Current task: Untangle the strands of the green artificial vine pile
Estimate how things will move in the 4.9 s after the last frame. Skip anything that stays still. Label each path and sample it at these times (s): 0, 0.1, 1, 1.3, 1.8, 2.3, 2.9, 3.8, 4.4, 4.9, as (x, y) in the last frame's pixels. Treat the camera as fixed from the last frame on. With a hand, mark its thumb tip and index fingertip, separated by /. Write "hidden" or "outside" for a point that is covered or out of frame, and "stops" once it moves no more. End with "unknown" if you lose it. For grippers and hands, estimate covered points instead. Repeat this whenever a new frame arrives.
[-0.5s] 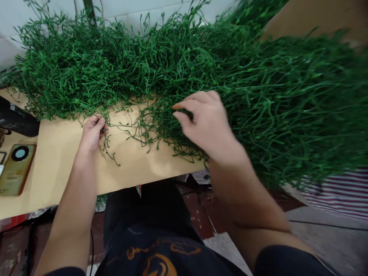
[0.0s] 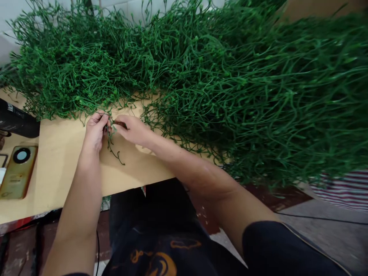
small green vine sprig: (110, 136) (110, 136) (107, 138) (108, 137) (104, 136) (108, 137) (110, 137) (113, 134) (113, 129) (115, 129)
left hand: (109, 114)/(106, 116) (108, 114)/(106, 117) (111, 114)/(106, 119) (113, 112)/(109, 120) (100, 112)/(98, 119) (108, 111)/(105, 118) (109, 116)/(109, 120) (117, 121)/(115, 121) stops
right hand: (112, 125)/(116, 130) (116, 124)/(120, 131) (124, 122)/(125, 130) (122, 119)/(117, 128) (112, 163)/(118, 170) (117, 129)/(116, 124) (117, 128)/(117, 132) (133, 113)/(130, 107) (124, 118)/(126, 125) (126, 122)/(130, 130)

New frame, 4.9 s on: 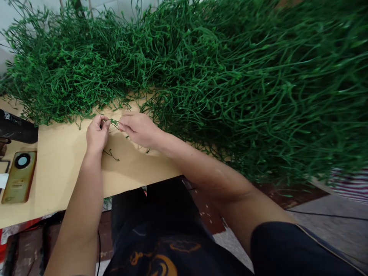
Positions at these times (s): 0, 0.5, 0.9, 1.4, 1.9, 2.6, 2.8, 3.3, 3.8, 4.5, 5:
small green vine sprig: (109, 132) (106, 137) (106, 137) (107, 132) (97, 140) (111, 137) (113, 136) (117, 136) stops
left hand: (110, 122)/(108, 122) (107, 122)/(105, 125) (108, 123)/(106, 126) (106, 120)/(105, 124) (92, 117)/(93, 122) (119, 123)/(114, 121) (117, 120)/(113, 121) (123, 124)/(117, 125) (122, 126)/(118, 126) (118, 126)/(116, 127) (126, 128)/(121, 129)
right hand: (119, 124)/(123, 133) (133, 127)/(134, 138) (131, 106)/(134, 105) (112, 122)/(113, 129) (113, 142)/(115, 149) (123, 126)/(120, 126) (124, 122)/(119, 123) (124, 122)/(121, 121) (116, 127)/(122, 127) (126, 132)/(129, 136) (129, 122)/(135, 120)

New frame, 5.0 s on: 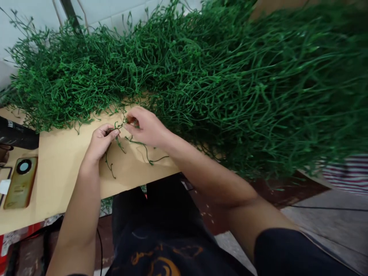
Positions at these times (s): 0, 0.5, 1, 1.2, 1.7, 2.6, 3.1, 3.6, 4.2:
small green vine sprig: (114, 140) (107, 142) (90, 173) (88, 202) hidden hidden hidden hidden hidden
long branched green vine strand: hidden hidden hidden hidden hidden (54, 84) outside outside (116, 115)
left hand: (121, 132)/(117, 133) (116, 127)/(115, 130) (88, 170)/(93, 168) (87, 203)/(92, 203) (38, 224)/(47, 210) (48, 81)/(49, 81) outside outside (104, 154)/(103, 152)
right hand: (124, 125)/(129, 124) (136, 119)/(136, 122) (139, 132)/(137, 126) (133, 139)/(132, 134) (139, 137)/(137, 135) (136, 132)/(136, 131) (136, 132)/(136, 131) (136, 132)/(135, 132) (121, 116)/(131, 130)

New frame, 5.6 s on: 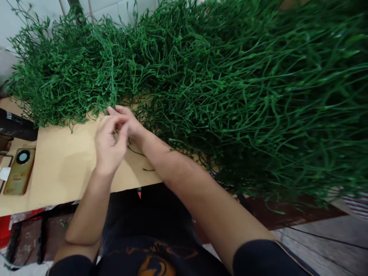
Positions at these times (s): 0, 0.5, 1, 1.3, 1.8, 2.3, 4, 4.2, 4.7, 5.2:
left hand: (132, 127)/(130, 123) (114, 129)/(110, 130) (118, 133)/(116, 145) (114, 136)/(113, 146) (129, 161)/(127, 174) (131, 129)/(131, 126) (140, 123)/(141, 125) (112, 133)/(109, 132) (107, 136)/(109, 139) (140, 168)/(141, 180)

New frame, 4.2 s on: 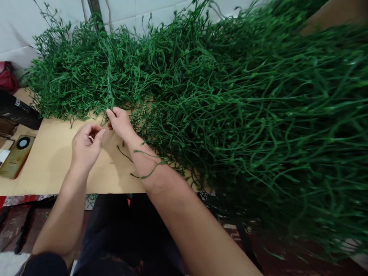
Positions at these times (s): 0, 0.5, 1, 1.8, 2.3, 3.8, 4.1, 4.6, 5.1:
long branched green vine strand: (109, 103) (110, 104) (116, 100) (110, 102) hidden (88, 127) (89, 131) (94, 126) (95, 127)
left hand: (105, 132)/(103, 131) (102, 135)/(104, 139) (122, 171)/(121, 183) (163, 153)/(160, 152) (119, 109)/(120, 105) (87, 115)/(85, 116) (88, 117)/(86, 118) (87, 110)/(88, 117) (91, 111)/(91, 116)
right hand: (105, 109)/(111, 117) (107, 107)/(112, 115) (114, 106)/(116, 112) (105, 110)/(111, 118) unknown

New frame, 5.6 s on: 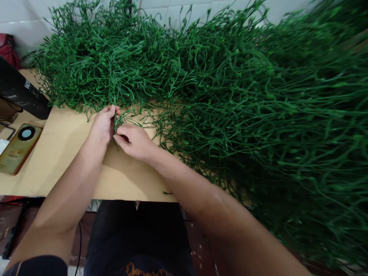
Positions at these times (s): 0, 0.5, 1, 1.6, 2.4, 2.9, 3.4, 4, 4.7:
long branched green vine strand: (118, 123) (115, 124) (112, 123) (117, 123) (117, 125) (92, 168) (126, 122) (130, 115) (125, 119)
left hand: (115, 106)/(117, 108) (109, 109)/(108, 110) (106, 103)/(106, 107) (113, 105)/(115, 108) (111, 106)/(112, 108) (96, 103)/(96, 105) (93, 94)/(88, 92) (131, 112)/(130, 111) (129, 102)/(123, 117)
right hand: (116, 137)/(125, 141) (110, 156)/(120, 158) (250, 106)/(201, 103) (111, 135)/(119, 133) (117, 132)/(125, 137) (97, 181)/(108, 182) (137, 114)/(144, 125) (143, 102)/(146, 114) (138, 107)/(142, 117)

